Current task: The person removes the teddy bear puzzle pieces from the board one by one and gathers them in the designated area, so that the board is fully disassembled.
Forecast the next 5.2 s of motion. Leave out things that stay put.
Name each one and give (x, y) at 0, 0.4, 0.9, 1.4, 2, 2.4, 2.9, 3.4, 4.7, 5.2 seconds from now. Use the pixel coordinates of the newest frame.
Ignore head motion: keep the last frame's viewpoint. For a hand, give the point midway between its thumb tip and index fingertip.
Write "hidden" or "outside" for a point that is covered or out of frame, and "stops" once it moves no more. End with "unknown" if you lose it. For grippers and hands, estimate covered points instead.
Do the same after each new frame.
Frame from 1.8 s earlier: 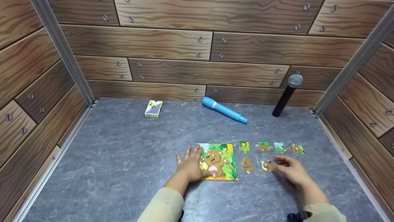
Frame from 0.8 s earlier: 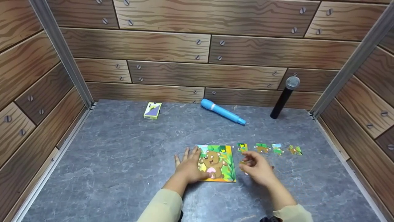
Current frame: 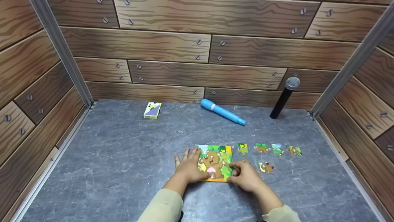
green leaf puzzle piece: (227, 173) (227, 173) (227, 173) (227, 173) (227, 173) (227, 173) (227, 173) (228, 171) (272, 162) (281, 164)
right hand: (233, 174) (232, 175) (232, 175) (233, 175) (233, 175) (235, 175) (236, 174) (237, 172) (279, 164) (288, 166)

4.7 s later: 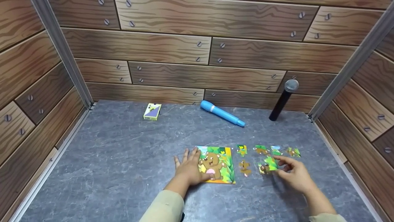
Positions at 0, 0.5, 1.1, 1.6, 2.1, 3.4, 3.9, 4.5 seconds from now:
green leaf puzzle piece: (271, 163) (280, 166) (285, 168) stops
right hand: (278, 165) (287, 168) (292, 169) (291, 170) (290, 170) (291, 171) (276, 163) (242, 166)

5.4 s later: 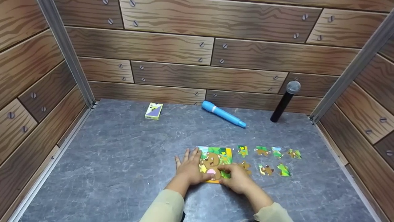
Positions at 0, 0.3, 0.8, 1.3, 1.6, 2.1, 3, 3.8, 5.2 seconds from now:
pink and brown bear belly puzzle piece: (215, 175) (215, 175) (215, 175) (215, 175) (215, 175) (215, 175) (214, 174) (214, 174) (226, 169)
right hand: (223, 175) (223, 176) (223, 176) (223, 176) (223, 176) (223, 176) (224, 177) (223, 177) (236, 171)

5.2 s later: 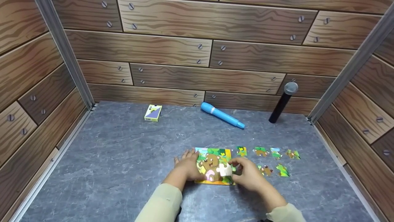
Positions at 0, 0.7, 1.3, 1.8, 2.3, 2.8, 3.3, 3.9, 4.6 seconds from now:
pink and brown bear belly puzzle piece: (225, 170) (248, 166) (275, 162) (290, 162) (301, 165) (303, 171) stops
right hand: (235, 171) (257, 167) (284, 163) (299, 165) (308, 167) (310, 172) stops

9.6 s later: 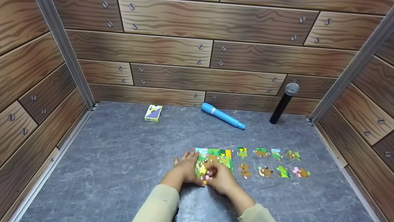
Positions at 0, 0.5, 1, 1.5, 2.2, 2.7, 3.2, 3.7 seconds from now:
yellow and brown bear foot puzzle piece: (203, 173) (203, 173) (204, 173) (212, 169) (231, 173) (242, 179) (249, 186) (249, 189)
right hand: (213, 177) (213, 177) (214, 175) (221, 172) (239, 176) (250, 182) (257, 189) (258, 191)

